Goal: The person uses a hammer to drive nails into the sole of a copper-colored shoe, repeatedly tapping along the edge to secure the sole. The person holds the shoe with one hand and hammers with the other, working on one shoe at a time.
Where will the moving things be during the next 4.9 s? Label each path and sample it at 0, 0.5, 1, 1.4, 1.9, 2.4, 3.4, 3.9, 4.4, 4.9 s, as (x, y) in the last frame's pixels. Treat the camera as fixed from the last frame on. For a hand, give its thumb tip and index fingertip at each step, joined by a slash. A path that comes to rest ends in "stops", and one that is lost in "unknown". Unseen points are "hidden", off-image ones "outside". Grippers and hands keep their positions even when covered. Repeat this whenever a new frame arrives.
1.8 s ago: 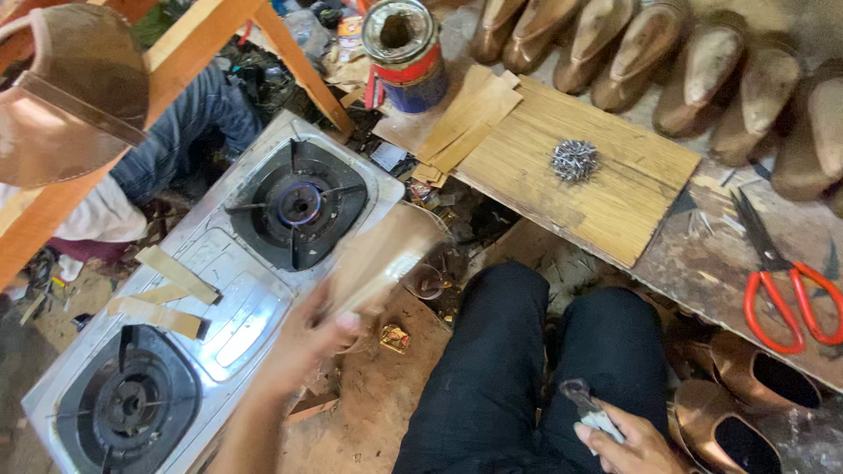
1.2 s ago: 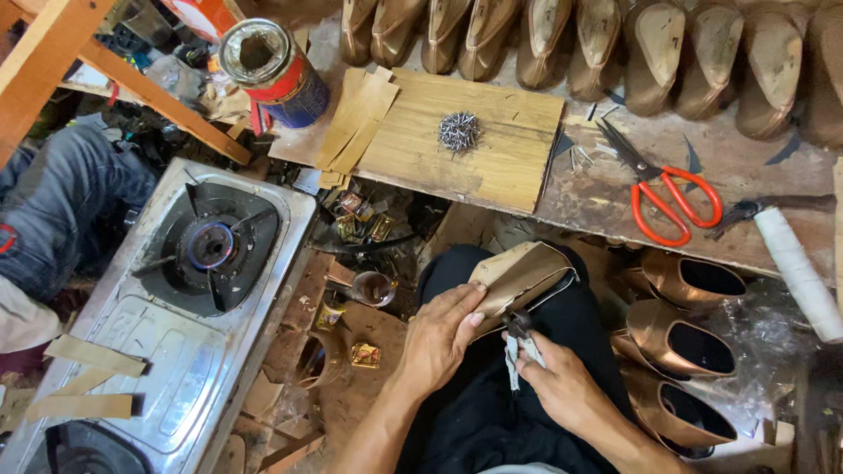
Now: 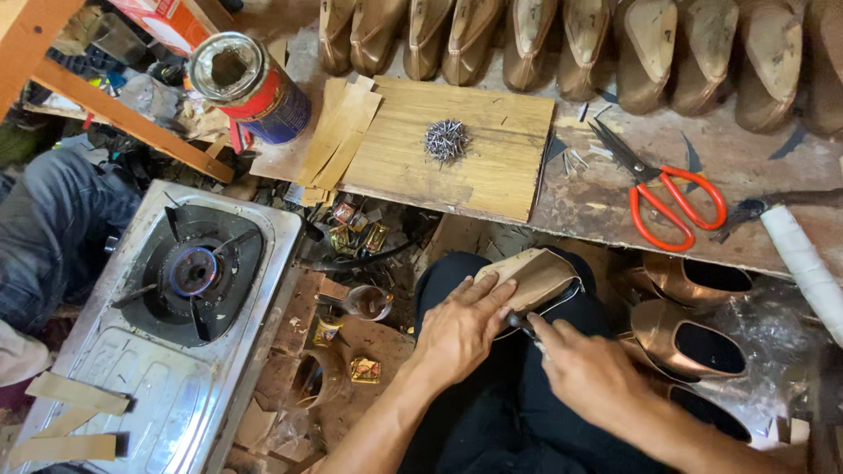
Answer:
copper-colored shoe on a last: (522, 286) (528, 282) (540, 288) (539, 286) (539, 286) (536, 281) (517, 288) (514, 289) (525, 290) (517, 289)
lasting pliers with white-wrapped grip: (529, 332) (540, 319) (577, 321) (567, 317) (580, 312) (601, 318) (520, 348) (509, 345) (513, 348) (548, 349)
left hand: (501, 314)/(510, 284) (518, 301)/(518, 275) (527, 308)/(527, 274) (532, 300)/(527, 270) (528, 292)/(525, 252) (518, 294)/(521, 247) (478, 334)/(478, 298) (469, 324)/(474, 295) (491, 312)/(492, 282) (485, 334)/(486, 274)
right hand: (548, 355)/(534, 311) (562, 348)/(558, 309) (570, 342)/(564, 328) (584, 343)/(577, 303) (587, 321)/(602, 311) (573, 318)/(577, 308) (536, 378)/(513, 318) (543, 364)/(514, 312) (539, 372)/(521, 324) (531, 352)/(540, 340)

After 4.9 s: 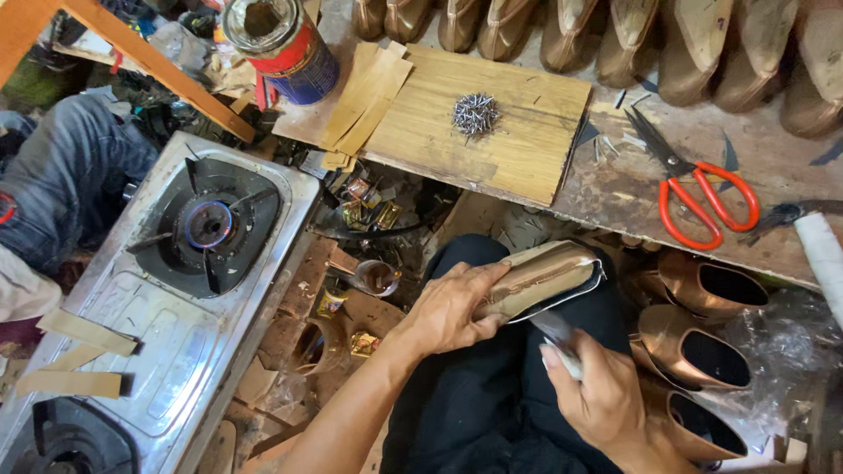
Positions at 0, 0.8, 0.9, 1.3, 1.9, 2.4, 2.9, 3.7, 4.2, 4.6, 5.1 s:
copper-colored shoe on a last: (533, 280) (537, 278) (536, 279) (538, 276) (535, 272) (538, 274) (558, 270) (531, 285) (545, 282) (547, 289) (550, 289)
lasting pliers with white-wrapped grip: (560, 344) (571, 316) (568, 328) (541, 314) (518, 317) (558, 353) (539, 376) (527, 344) (527, 339) (561, 342) (565, 330)
left hand: (496, 323)/(503, 262) (498, 324)/(504, 263) (497, 322)/(504, 263) (496, 319)/(502, 258) (491, 320)/(502, 257) (518, 299)/(522, 253) (551, 278)/(551, 211) (480, 333)/(497, 291) (515, 306)/(520, 268) (509, 321)/(526, 278) (512, 320)/(526, 277)
right hand: (542, 344)/(552, 334) (558, 327)/(570, 320) (560, 329)/(577, 319) (541, 334)/(554, 332) (527, 341)/(544, 344) (547, 366)/(539, 351) (533, 384)/(539, 369) (529, 366)/(529, 334) (530, 361)/(538, 342) (556, 360)/(546, 340) (589, 359)/(579, 315)

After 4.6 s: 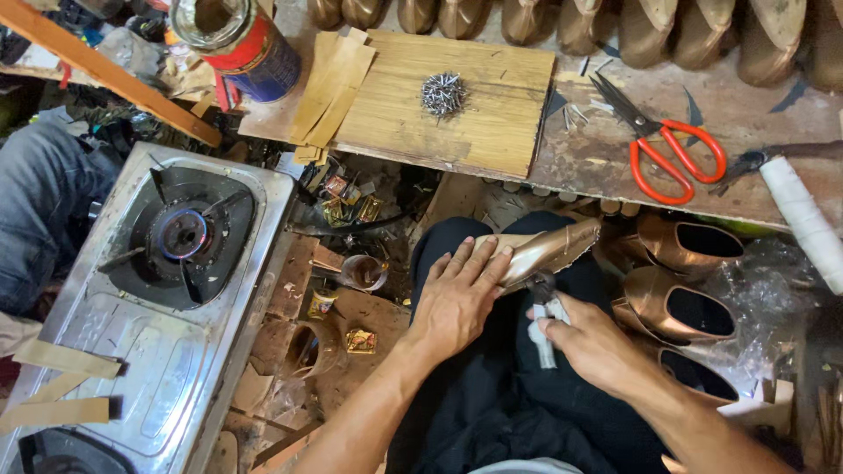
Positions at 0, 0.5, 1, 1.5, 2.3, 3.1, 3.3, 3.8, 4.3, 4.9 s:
copper-colored shoe on a last: (527, 257) (530, 256) (535, 250) (533, 250) (508, 248) (509, 242) (513, 242) (518, 316) (430, 227) (163, 196)
lasting pliers with white-wrapped grip: (547, 308) (549, 296) (574, 295) (576, 282) (552, 264) (559, 268) (565, 254) (570, 306) (495, 230) (203, 192)
left hand: (493, 292)/(506, 248) (497, 291)/(506, 247) (510, 275)/(519, 225) (507, 266)/(518, 218) (447, 278)/(451, 248) (447, 272)/(451, 243) (446, 268)/(450, 239) (447, 293)/(456, 251) (398, 279)/(398, 260) (387, 280)/(382, 258)
right hand: (543, 326)/(532, 308) (575, 321)/(562, 280) (581, 322)/(577, 286) (573, 288)/(579, 281) (550, 283)/(560, 278) (546, 281)/(553, 274) (567, 271)/(578, 277) (605, 313)/(536, 328) (489, 254)/(453, 240) (229, 231)/(195, 163)

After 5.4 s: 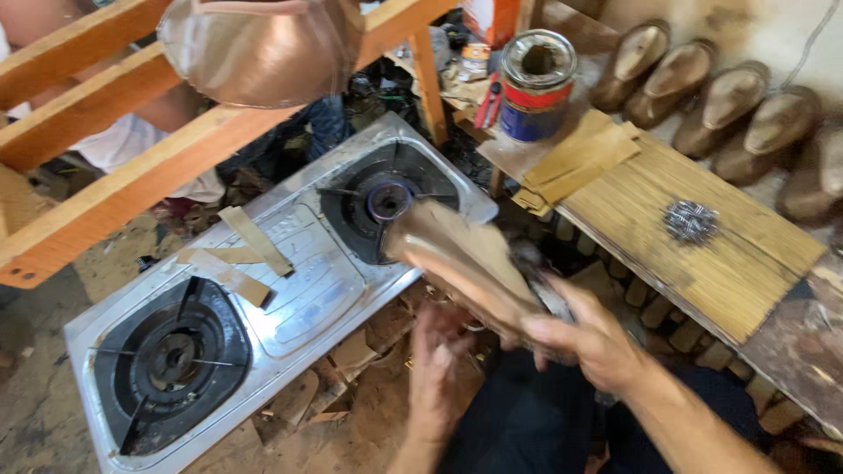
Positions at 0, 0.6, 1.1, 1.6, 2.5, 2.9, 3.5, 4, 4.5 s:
copper-colored shoe on a last: (472, 274) outside outside outside outside outside outside outside outside
lasting pliers with white-wrapped grip: (544, 286) outside outside outside outside outside outside outside outside
left hand: (446, 348)/(442, 300) outside/(656, 403) outside/(712, 445) outside/(688, 459) outside outside outside outside outside
right hand: (532, 324)/(510, 286) outside outside outside outside outside outside outside outside

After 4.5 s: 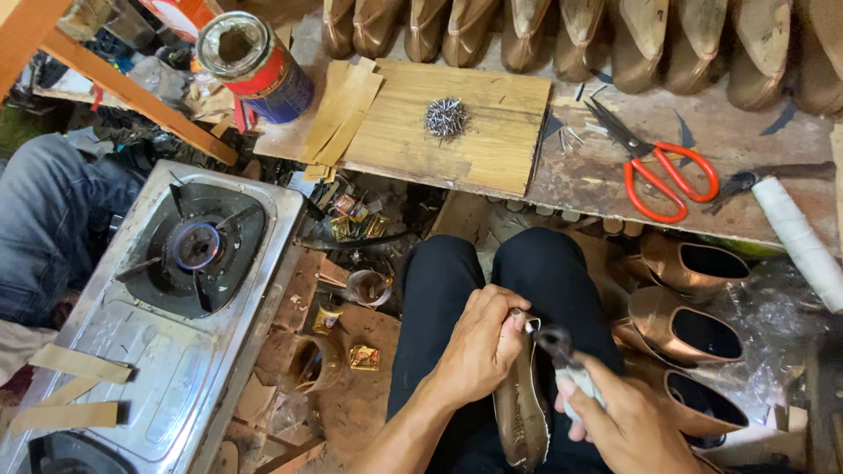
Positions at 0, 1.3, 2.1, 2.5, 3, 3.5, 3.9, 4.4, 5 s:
copper-colored shoe on a last: (519, 392) (475, 337) (469, 313) (470, 317) (471, 321) (496, 288) (508, 278) (506, 279) (508, 286)
lasting pliers with white-wrapped grip: (569, 371) (522, 343) (470, 332) (471, 350) (474, 369) (544, 409) (523, 397) stops
hammer with white-wrapped handle: (794, 226) (794, 226) (794, 226) (794, 226) (794, 226) (794, 226) (794, 226) (622, 280) (505, 316)
left hand: (519, 320)/(524, 304) (439, 299)/(456, 281) (446, 309)/(442, 275) (443, 315)/(444, 288) (449, 332)/(451, 301) (425, 285)/(436, 263) (472, 314)/(457, 264) (462, 314)/(460, 272) (474, 331)/(444, 269)
right hand: (561, 389)/(557, 361) (527, 362)/(530, 363) (480, 349)/(475, 293) (478, 365)/(474, 316) (475, 384)/(476, 333) (592, 409)/(568, 369) (664, 301)/(671, 252) (692, 249)/(721, 204) (532, 352)/(524, 312)

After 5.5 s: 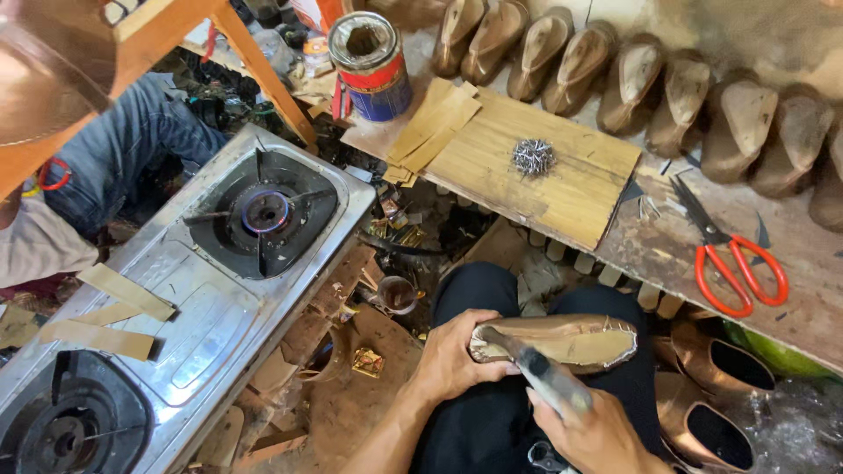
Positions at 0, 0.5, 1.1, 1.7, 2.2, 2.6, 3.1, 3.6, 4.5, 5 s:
copper-colored shoe on a last: (553, 344) (555, 337) (551, 336) (554, 336) (549, 328) (553, 328) (553, 325) (553, 329) (577, 347) (573, 344)
hammer with white-wrapped handle: (547, 375) (534, 367) (680, 419) (545, 372) (628, 432) (622, 422) (542, 363) (718, 449) (695, 419) (802, 458)
left hand: (513, 369)/(495, 313) (511, 361)/(495, 304) (514, 368)/(492, 308) (512, 363)/(493, 303) (509, 355)/(490, 297) (514, 352)/(492, 301) (511, 343)/(493, 292) (515, 360)/(492, 302) (543, 368)/(552, 313) (537, 374)/(545, 312)
right hand: (541, 409)/(540, 370) (534, 405)/(534, 357) (605, 440)/(589, 410) (524, 398)/(535, 361) (554, 421)/(546, 373) (551, 417)/(547, 371) (540, 392)/(541, 354) (605, 444)/(608, 389) (649, 433)/(671, 399) (728, 448)/(746, 417)

